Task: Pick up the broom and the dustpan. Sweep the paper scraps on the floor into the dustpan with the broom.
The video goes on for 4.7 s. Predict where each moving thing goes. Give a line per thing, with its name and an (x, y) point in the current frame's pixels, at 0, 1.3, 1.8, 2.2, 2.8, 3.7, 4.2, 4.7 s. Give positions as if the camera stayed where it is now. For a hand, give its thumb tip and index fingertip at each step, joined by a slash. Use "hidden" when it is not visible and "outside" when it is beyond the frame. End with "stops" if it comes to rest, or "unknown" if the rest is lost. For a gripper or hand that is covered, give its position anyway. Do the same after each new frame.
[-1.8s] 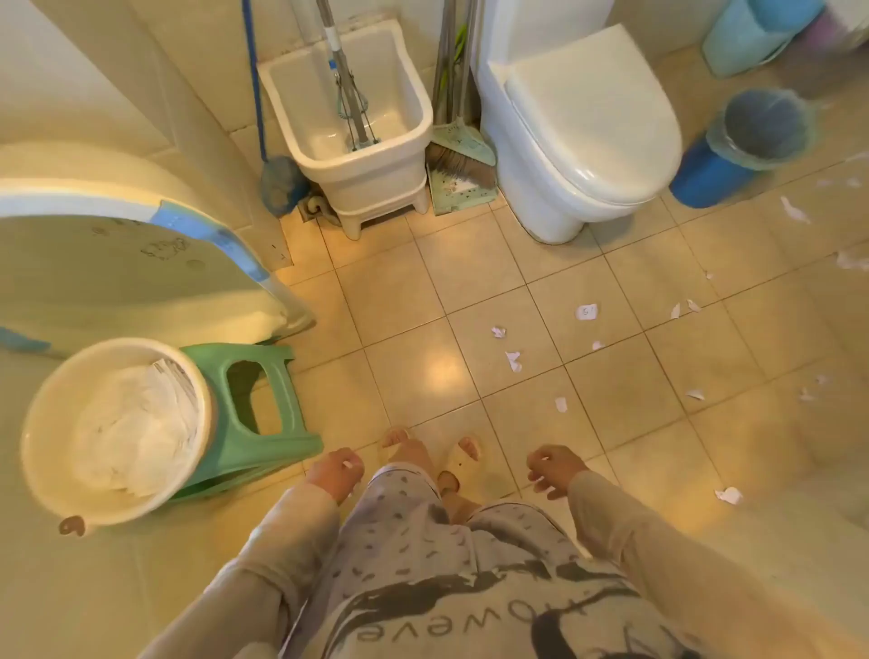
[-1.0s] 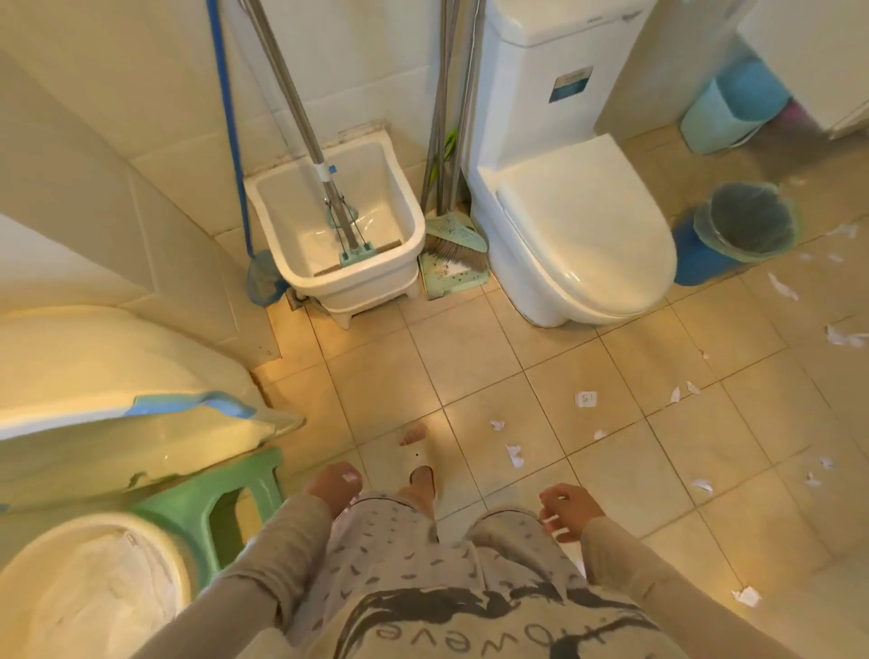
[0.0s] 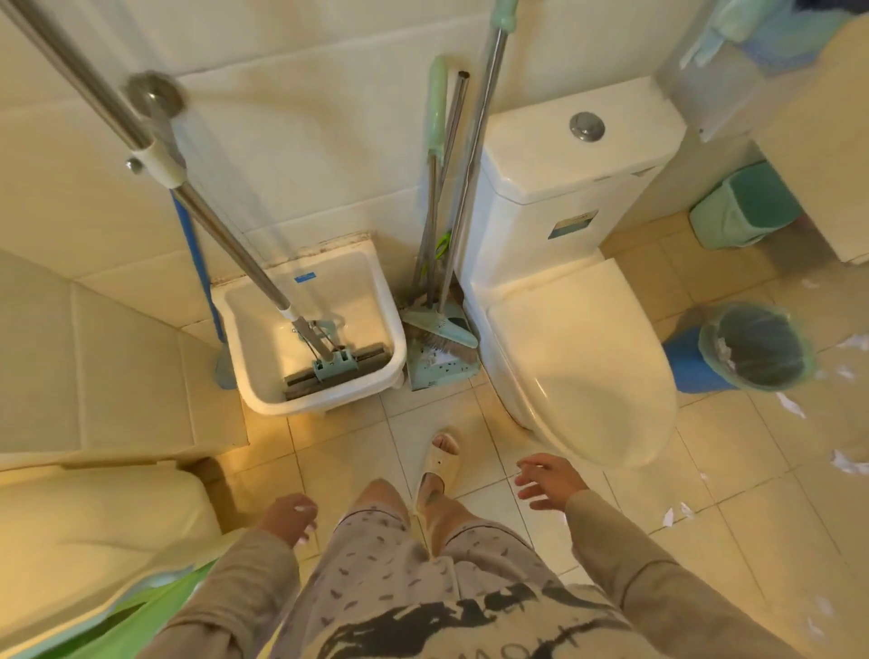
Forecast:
green broom with metal handle: (474, 163) (479, 132) (494, 148) (497, 195) (496, 309) (485, 500) (434, 625) outside
green long-handled dustpan: (443, 359) (443, 359) (443, 359) (448, 299) (441, 326) (413, 428) (438, 523) (440, 550)
left hand: (308, 512)/(316, 514) (425, 124)/(453, 97) (430, 132)/(445, 119) (425, 138)/(428, 142) (433, 228)/(429, 239) (463, 364)/(471, 351) (471, 484)/(480, 460) (477, 493)/(486, 469)
right hand: (524, 467)/(517, 468) (488, 100)/(483, 118) (509, 120)/(481, 131) (487, 186)/(472, 190) (501, 291)/(502, 291) (493, 469)/(489, 504) (439, 602)/(442, 619) outside

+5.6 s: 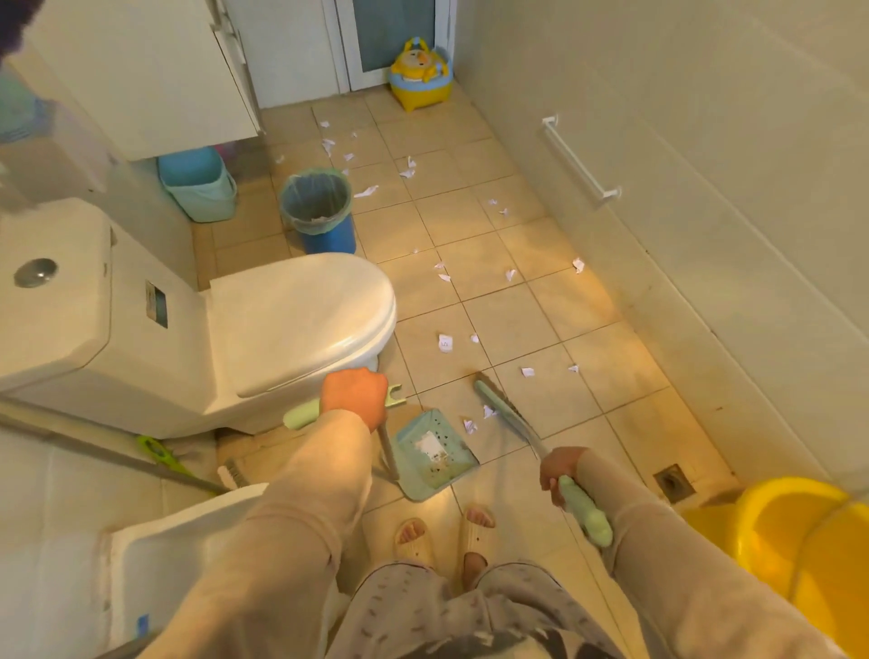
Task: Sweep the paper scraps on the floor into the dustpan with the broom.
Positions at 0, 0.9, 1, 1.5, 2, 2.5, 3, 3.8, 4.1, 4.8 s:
green broom with metal handle: (536, 446) (523, 478) (547, 484) (639, 442) (704, 369) (676, 401) (648, 394) (627, 315) (601, 278) (624, 320)
green long-handled dustpan: (429, 452) (436, 446) (437, 441) (488, 400) (553, 361) (551, 356) (546, 360) (525, 344) (524, 323) (521, 331)
square white paper scrap: (445, 342) (445, 342) (445, 342) (445, 342) (445, 342) (445, 342) (445, 342) (445, 342) (445, 342) (514, 285)
white paper scrap: (527, 371) (527, 371) (527, 371) (527, 371) (527, 371) (599, 313) (571, 314) hidden hidden hidden
left hand: (371, 398)/(365, 389) (398, 380)/(398, 375) (399, 380)/(398, 372) (464, 344)/(459, 340) (536, 308)/(528, 306) (532, 303)/(525, 302) (532, 303)/(529, 302) (487, 310)/(475, 311) stops
right hand: (543, 485)/(544, 488) (537, 521)/(538, 514) (559, 523)/(561, 516) (646, 485)/(652, 477) (701, 400)/(705, 401) (696, 443)/(699, 435) (656, 426)/(652, 429) (645, 348)/(648, 343) (621, 299)/(618, 296) (656, 343)/(657, 334)

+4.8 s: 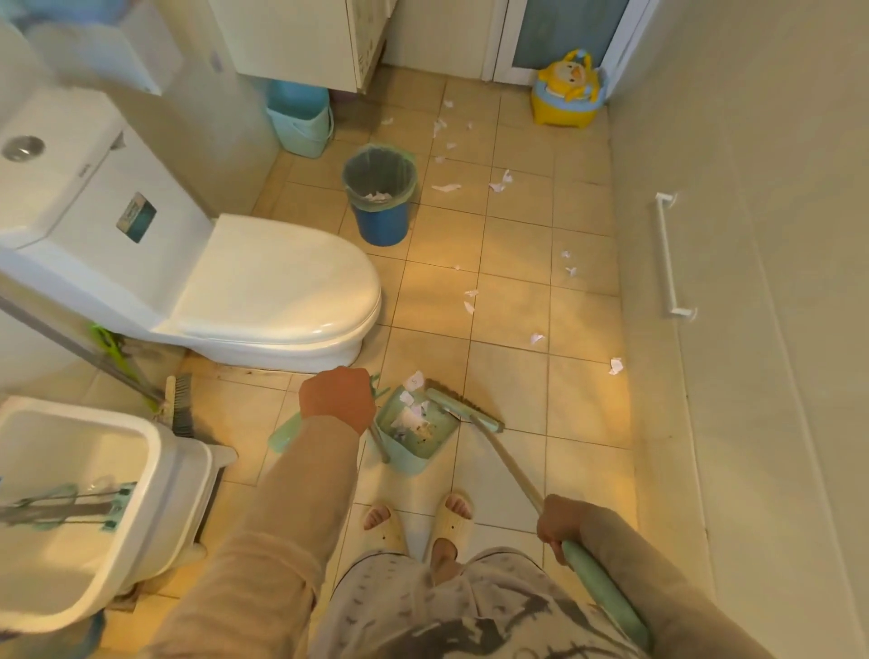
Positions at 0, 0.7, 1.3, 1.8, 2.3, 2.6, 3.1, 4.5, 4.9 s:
green broom with metal handle: (527, 486) (498, 415) (509, 483) (535, 465) (650, 409) (701, 341) (652, 339) (678, 339) (678, 353)
green long-handled dustpan: (414, 429) (375, 446) (358, 445) (410, 405) (533, 342) (566, 312) (565, 295) (553, 286) (554, 286)
square white paper scrap: (414, 382) (375, 393) hidden hidden hidden hidden hidden hidden hidden
crumpled white paper scrap: (616, 365) (616, 365) (616, 365) (616, 365) (616, 365) (616, 365) (616, 365) hidden (572, 285)
left hand: (361, 389)/(354, 388) (314, 418)/(300, 414) (305, 408)/(299, 410) (369, 374)/(356, 369) (484, 303)/(465, 295) (526, 275)/(509, 265) (528, 262)/(513, 255) (529, 240)/(518, 237) (529, 242)/(519, 237)
right hand: (545, 537)/(546, 530) (517, 455)/(517, 455) (529, 520)/(533, 511) (540, 522)/(551, 517) (651, 455)/(664, 447) (716, 380)/(724, 370) (654, 374)/(660, 367) (687, 370)/(705, 356) (688, 389)/(691, 382)

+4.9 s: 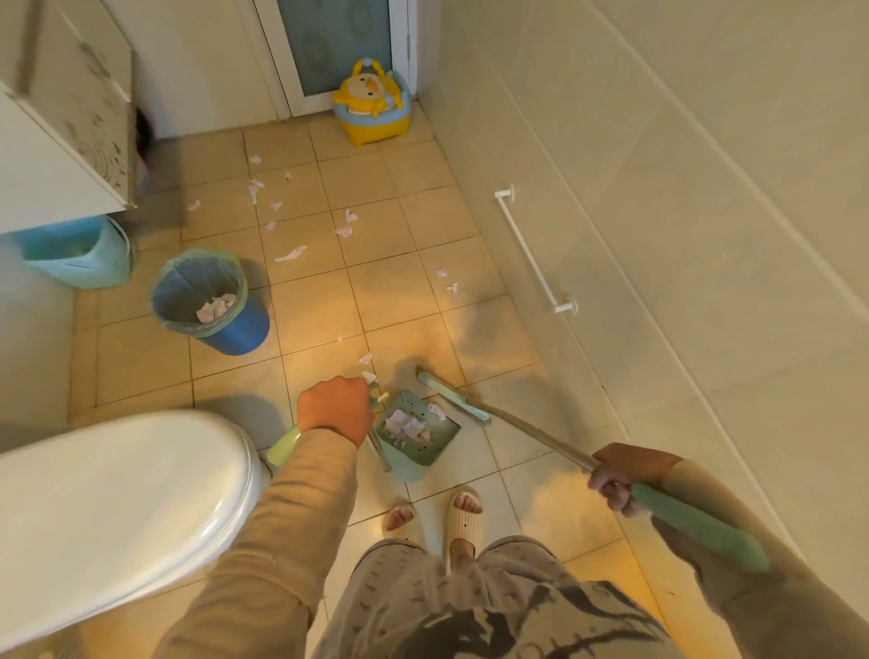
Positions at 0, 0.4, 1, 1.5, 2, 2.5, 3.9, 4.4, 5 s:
green broom with metal handle: (570, 452) (532, 464) (517, 398) (462, 288) (449, 317) (479, 323) (532, 272) (515, 189) (499, 213)
green long-handled dustpan: (414, 433) (408, 437) (400, 417) (395, 391) (388, 392) (384, 401) (412, 277) (420, 218) (404, 210)
left hand: (363, 398)/(352, 390) (359, 398)/(351, 391) (333, 415)/(312, 414) (344, 436)/(318, 448) (340, 428)/(320, 435) (325, 419)/(308, 428) (364, 275)/(345, 278) (381, 206)/(367, 208) (372, 191)/(367, 192)
right hand: (596, 496)/(595, 489) (551, 499)/(559, 491) (540, 431)/(546, 423) (486, 306)/(488, 301) (472, 325)/(481, 335) (517, 329)/(516, 325) (558, 302)/(561, 290) (525, 211)/(530, 202) (520, 231)/(522, 216)

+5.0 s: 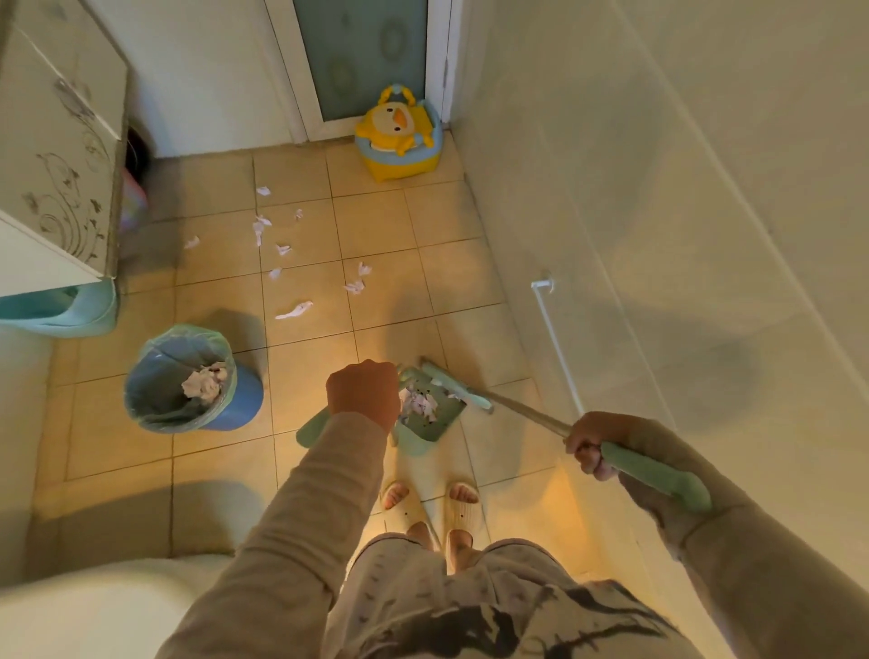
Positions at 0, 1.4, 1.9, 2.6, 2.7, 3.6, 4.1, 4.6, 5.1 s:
green broom with metal handle: (550, 424) (545, 420) (570, 300) (492, 201) (479, 187) (416, 163) (421, 154) (337, 118) (327, 152)
green long-handled dustpan: (425, 412) (401, 381) (432, 280) (380, 235) (372, 230) (340, 217) (336, 221) (308, 208) (295, 208)
long white paper scrap: (293, 311) (293, 311) (293, 311) (293, 311) (293, 311) (293, 311) (293, 311) (293, 311) (275, 189)
crumpled white paper scrap: (354, 287) (354, 287) (354, 287) (354, 287) (354, 287) (337, 195) hidden hidden hidden
left hand: (384, 386)/(377, 380) (334, 385)/(309, 387) (357, 297)/(333, 311) (318, 244)/(298, 262) (313, 240)/(291, 256) (289, 228)/(277, 233) (280, 235)/(257, 244) (267, 241)/(254, 261) (254, 244)/(240, 260)
right hand: (576, 454)/(583, 449) (560, 466)/(569, 460) (594, 336)/(603, 325) (521, 223)/(521, 212) (504, 207)/(505, 193) (432, 171)/(432, 164) (448, 157)/(442, 146) (365, 124)/(361, 111) (349, 143)/(350, 158)

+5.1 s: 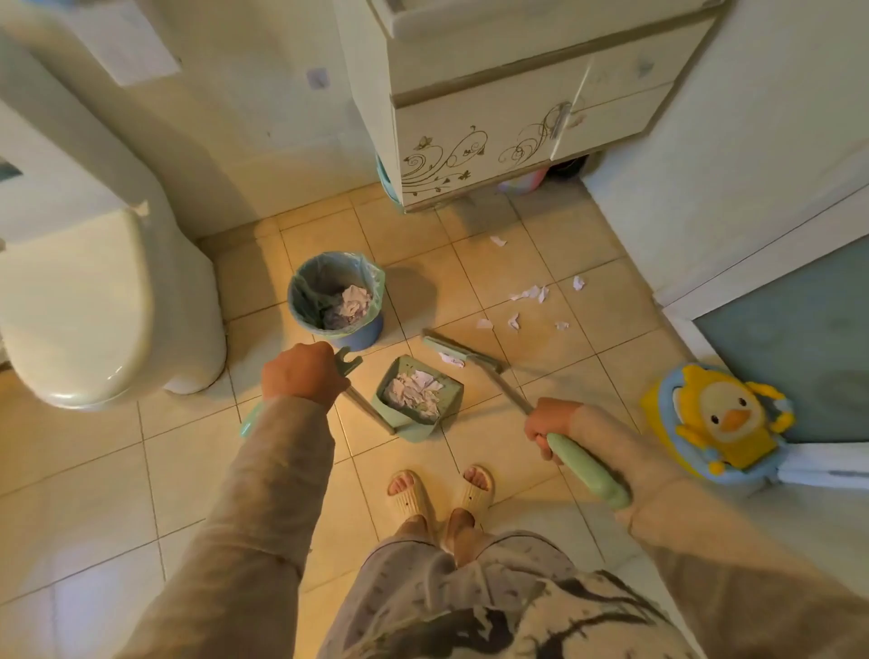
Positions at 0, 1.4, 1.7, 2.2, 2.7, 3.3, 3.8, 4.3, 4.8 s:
green broom with metal handle: (523, 405) (614, 350) (628, 358) (680, 386) (663, 372) (661, 393) (718, 343) (789, 261) (759, 246)
green long-handled dustpan: (417, 395) (500, 343) (521, 335) (527, 334) (533, 341) (526, 336) (572, 307) (637, 286) (636, 281)
twisted white paper scrap: (531, 294) (531, 294) (531, 294) (531, 294) (531, 294) (531, 294) (590, 255) (648, 237) (648, 237)
small white paper scrap: (578, 283) (578, 283) (578, 283) (578, 283) (578, 283) (578, 283) (578, 283) (578, 283) (697, 227)
left hand: (345, 373)/(327, 364) (455, 319)/(430, 300) (466, 311)/(446, 299) (459, 291)/(438, 283) (481, 301)/(465, 288) (482, 291)/(466, 278) (522, 272)/(499, 263) (586, 262)/(561, 258) (585, 267)/(564, 263)
right hand: (538, 434)/(529, 433) (623, 379)/(629, 370) (646, 388)/(642, 388) (703, 424)/(709, 414) (678, 412)/(678, 407) (679, 432)/(691, 422) (735, 381)/(755, 370) (804, 287)/(832, 277) (766, 262)/(795, 250)

